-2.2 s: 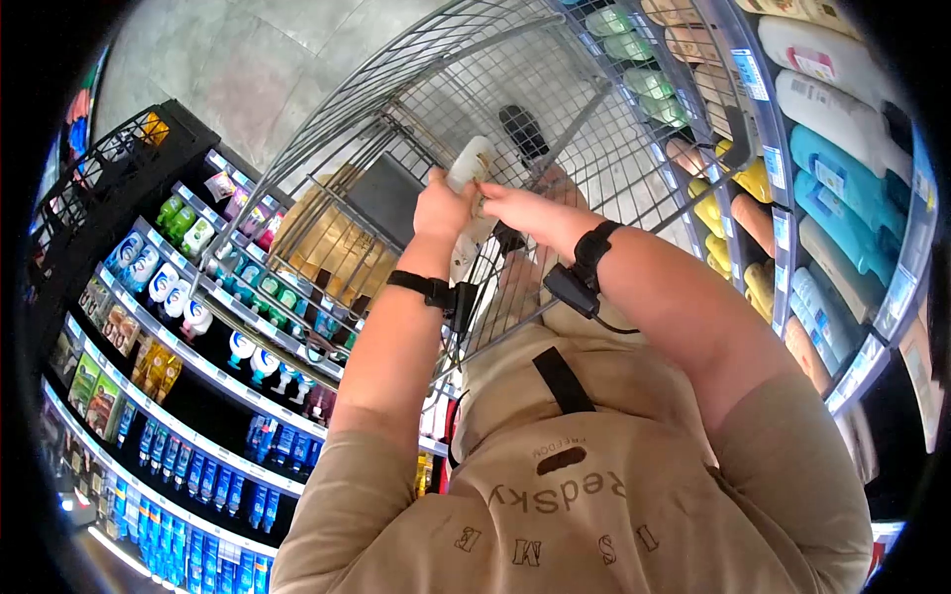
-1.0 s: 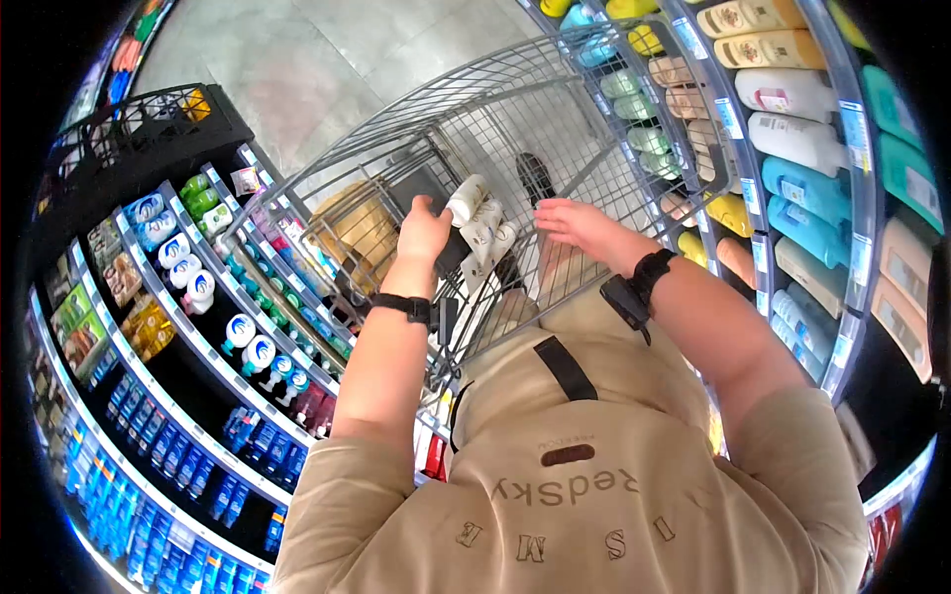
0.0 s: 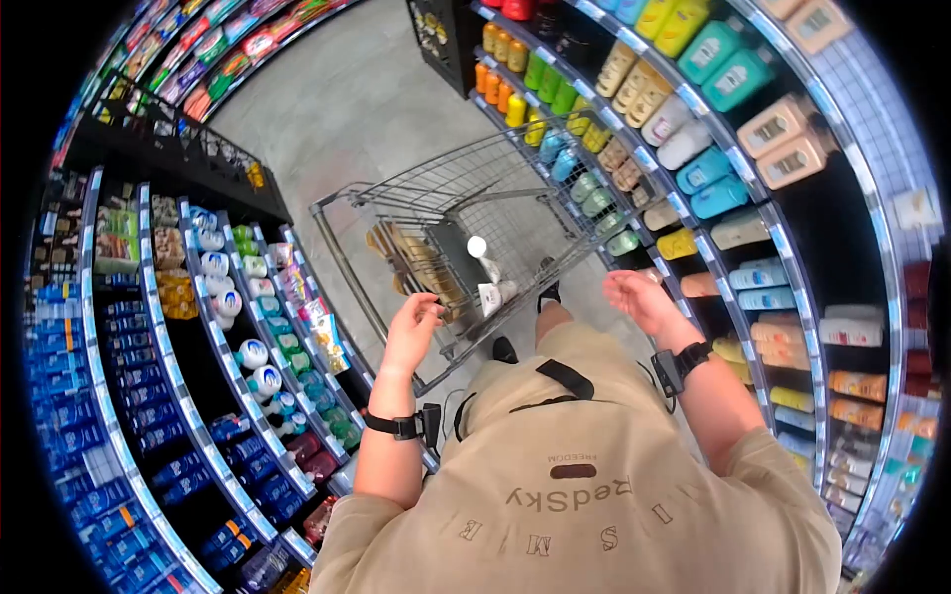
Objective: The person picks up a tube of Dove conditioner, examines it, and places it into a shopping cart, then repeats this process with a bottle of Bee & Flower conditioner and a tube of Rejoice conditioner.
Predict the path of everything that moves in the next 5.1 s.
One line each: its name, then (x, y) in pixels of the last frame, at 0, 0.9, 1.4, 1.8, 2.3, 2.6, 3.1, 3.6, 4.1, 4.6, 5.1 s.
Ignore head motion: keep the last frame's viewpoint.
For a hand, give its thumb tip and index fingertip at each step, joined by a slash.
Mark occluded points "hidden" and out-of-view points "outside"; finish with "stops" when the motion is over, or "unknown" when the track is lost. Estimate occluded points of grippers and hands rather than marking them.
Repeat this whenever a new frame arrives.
white Bee & Flower conditioner bottle: (850, 325) (850, 325) (850, 325) (850, 325) (850, 325) (850, 325) (847, 335) (845, 336) (830, 371) (821, 384) (746, 321)
left hand: (435, 304)/(436, 295) (670, 300)/(670, 293) (771, 351)/(773, 343) (793, 345)/(794, 337) (846, 333)/(853, 317) (857, 330)/(863, 314) (848, 341)/(855, 324) (842, 349)/(851, 334) (820, 390)/(836, 366) (799, 397)/(841, 362) (745, 354)/(742, 271)
right hand: (622, 277)/(610, 271) (747, 404)/(741, 396) (778, 445)/(775, 438) (804, 434)/(801, 426) (836, 414)/(837, 402) (856, 383)/(862, 365) (849, 369)/(859, 350) (847, 382)/(860, 358) (829, 431)/(847, 394) (825, 432)/(835, 382) (746, 394)/(727, 344)

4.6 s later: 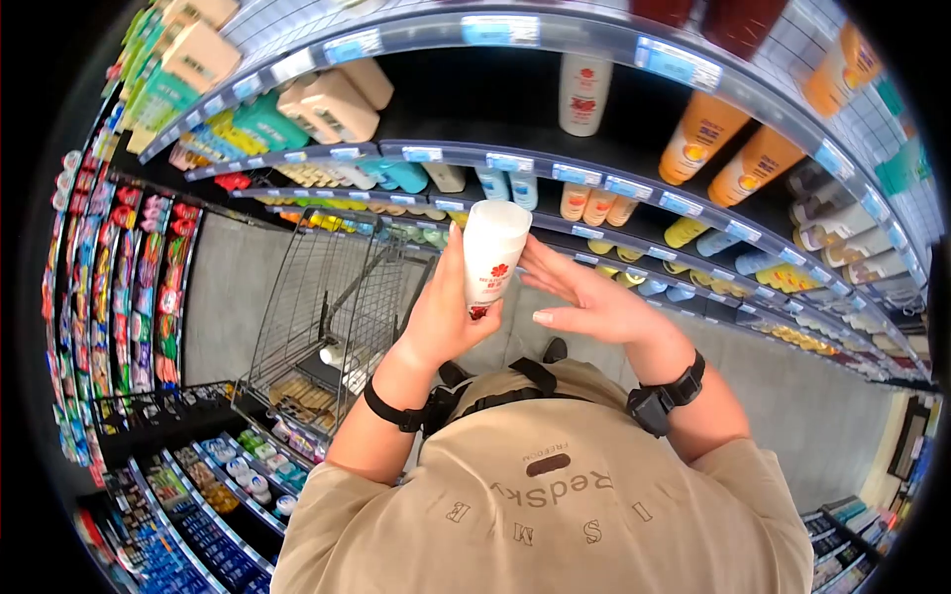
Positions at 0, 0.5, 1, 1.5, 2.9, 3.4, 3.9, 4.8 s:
white Bee & Flower conditioner bottle: (492, 260) (280, 349) (220, 446) (226, 454) (300, 340) (318, 341) (316, 350) (316, 350)
left hand: (493, 298)/(452, 221) (304, 365)/(253, 328) (188, 456)/(188, 424) (204, 466)/(204, 443) (299, 343)/(295, 354) (321, 343)/(314, 354) (311, 360)/(310, 363) (290, 448)/(291, 443)
right hand: (538, 318)/(522, 228) (322, 393)/(311, 361) (247, 441)/(256, 437) (243, 435)/(252, 436) (297, 356)/(304, 340) (327, 351)/(335, 346) (326, 335)/(336, 335) (334, 319)/(338, 318)

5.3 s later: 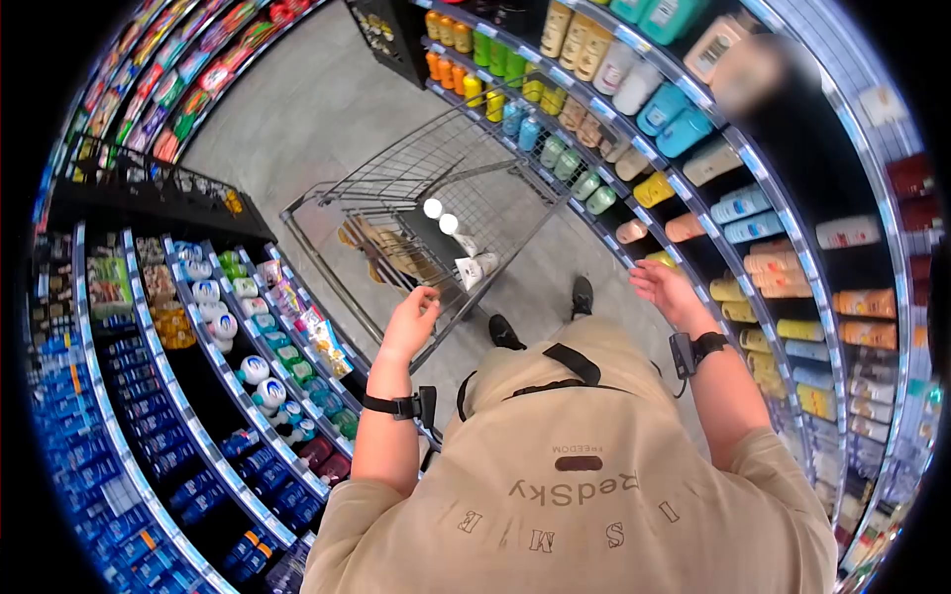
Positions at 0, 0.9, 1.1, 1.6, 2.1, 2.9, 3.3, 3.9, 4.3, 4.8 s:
white Bee & Flower conditioner bottle: (848, 233) (848, 233) (848, 233) (848, 233) (848, 233) hidden hidden (844, 280) (822, 320) (802, 305)
left hand: (435, 302)/(434, 293) (688, 303)/(688, 292) (724, 322)/(725, 309) (761, 282)/(763, 274) (835, 223)/(836, 210) (831, 233)/(832, 228) (830, 237)/(831, 232) (841, 295)/(841, 269) (816, 340)/(816, 308) (797, 330)/(796, 288)
right hand: (649, 265)/(637, 260) (768, 399)/(762, 388) (779, 413)/(775, 401) (797, 383)/(793, 372) (845, 295)/(845, 280) (841, 257)/(841, 248) (845, 265)/(844, 250) (855, 320)/(852, 283) (853, 345)/(849, 304) (819, 355)/(826, 298)

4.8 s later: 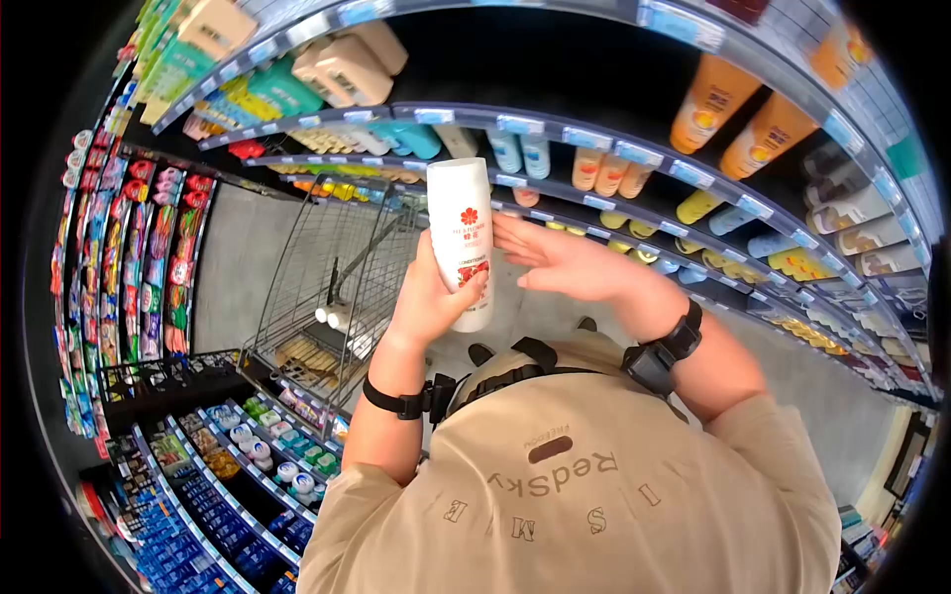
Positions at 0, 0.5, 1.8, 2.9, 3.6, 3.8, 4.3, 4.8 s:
white Bee & Flower conditioner bottle: (461, 244) (308, 321) (235, 342) (317, 300) (334, 300) stops
left hand: (485, 272)/(453, 228) (318, 340)/(298, 311) (229, 342)/(219, 347) (311, 301)/(305, 310) (332, 300)/(322, 311) (334, 300)/(324, 313) (337, 322)/(335, 339) (344, 319)/(347, 324)
right hand: (527, 282)/(482, 206) (328, 346)/(289, 302) (246, 343)/(251, 343) (337, 284)/(342, 287) (340, 289)/(348, 295) (348, 286)/(358, 290) (346, 308)/(356, 312) (356, 322)/(363, 325)

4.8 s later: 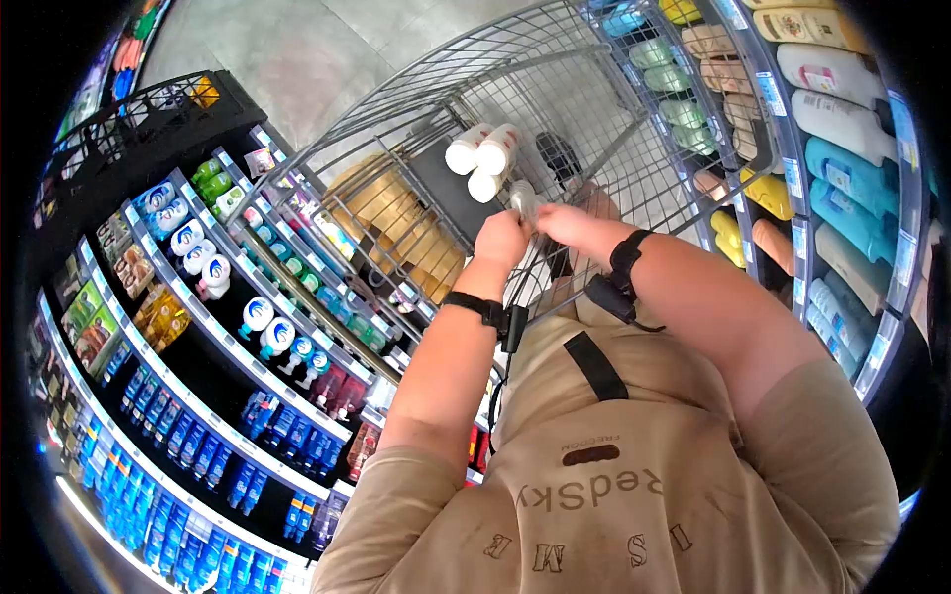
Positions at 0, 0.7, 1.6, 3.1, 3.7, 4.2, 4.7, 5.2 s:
white Dove conditioner tube: (523, 205) (527, 354) (616, 498) (822, 477) (876, 477) (909, 426) (921, 397) (922, 394)
left hand: (527, 220)/(519, 222) (458, 412)/(458, 407) (566, 467)/(576, 463) (788, 480)/(804, 462) (888, 434)/(905, 445) (903, 390)/(922, 378) (907, 363)/(922, 348) (899, 357)/(912, 349)
right hand: (532, 223)/(527, 220) (600, 276)/(573, 280) (633, 519)/(624, 485) (785, 487)/(807, 457) (887, 432)/(907, 422) (905, 390)/(918, 375) (907, 375)/(912, 357) (901, 371)/(910, 358)

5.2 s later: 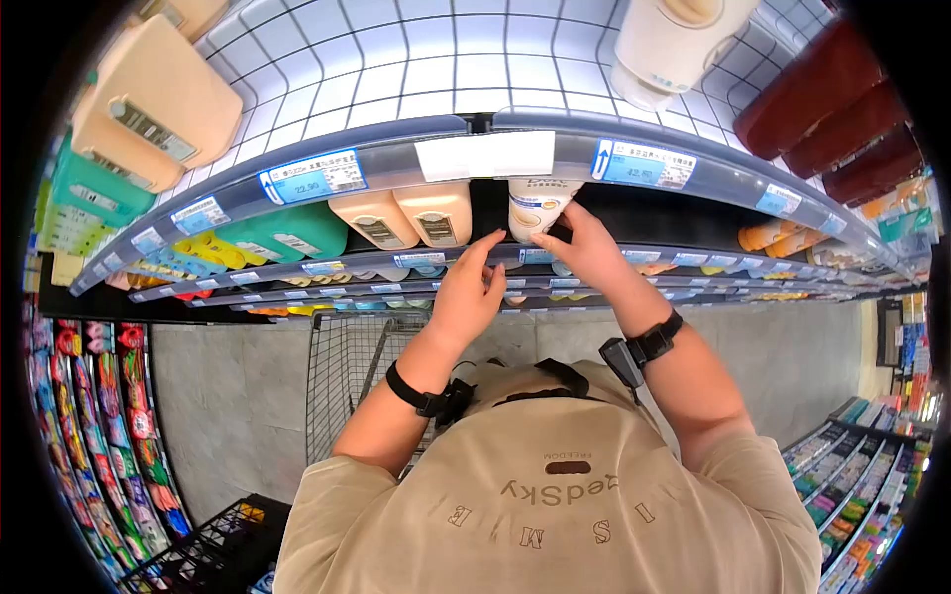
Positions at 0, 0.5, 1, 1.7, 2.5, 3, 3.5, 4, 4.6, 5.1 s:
left hand: (499, 265)/(500, 233) (455, 319)/(463, 299) (464, 410)/(465, 397) (467, 491)/(466, 481) (386, 550)/(381, 542) (392, 574)/(388, 568) (416, 573)/(409, 565) (405, 537)/(403, 530) (426, 483)/(423, 481) (442, 474)/(437, 469)
right hand: (534, 238)/(541, 205) (595, 258)/(588, 234) (629, 288)/(619, 280) (625, 327)/(614, 322) (488, 473)/(476, 467) (428, 532)/(417, 527) (408, 537)/(401, 533) (387, 506)/(384, 502) (425, 474)/(423, 469) (443, 463)/(437, 470)

